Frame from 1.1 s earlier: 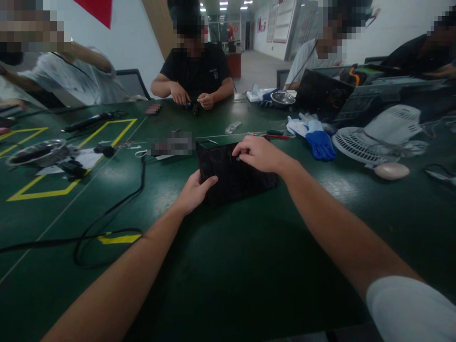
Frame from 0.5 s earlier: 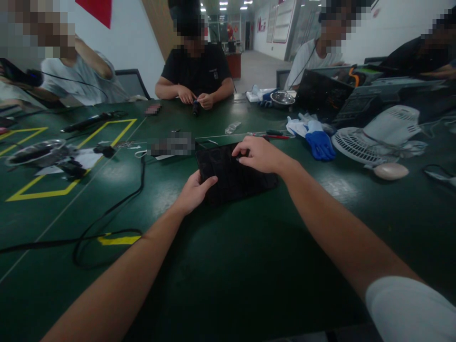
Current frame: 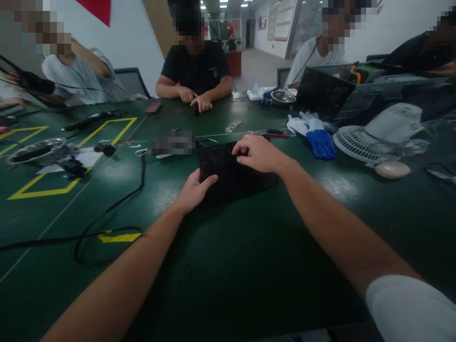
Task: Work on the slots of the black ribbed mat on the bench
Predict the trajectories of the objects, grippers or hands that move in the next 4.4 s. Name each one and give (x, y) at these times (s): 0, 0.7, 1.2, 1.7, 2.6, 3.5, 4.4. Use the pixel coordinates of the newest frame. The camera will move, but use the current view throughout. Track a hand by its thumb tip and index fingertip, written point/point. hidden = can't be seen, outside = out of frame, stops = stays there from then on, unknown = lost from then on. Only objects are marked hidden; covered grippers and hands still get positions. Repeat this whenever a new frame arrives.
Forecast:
left hand: (219, 177)/(217, 170) (219, 176)/(218, 169) (219, 177)/(217, 171) (219, 177)/(217, 171) (219, 177)/(218, 171) (217, 176)/(213, 166) (212, 164)/(212, 163)
right hand: (240, 160)/(233, 157) (236, 156)/(233, 157) (240, 153)/(232, 156) (245, 158)/(235, 156) (237, 157)/(241, 160) (239, 152)/(233, 140) (237, 158)/(226, 142)

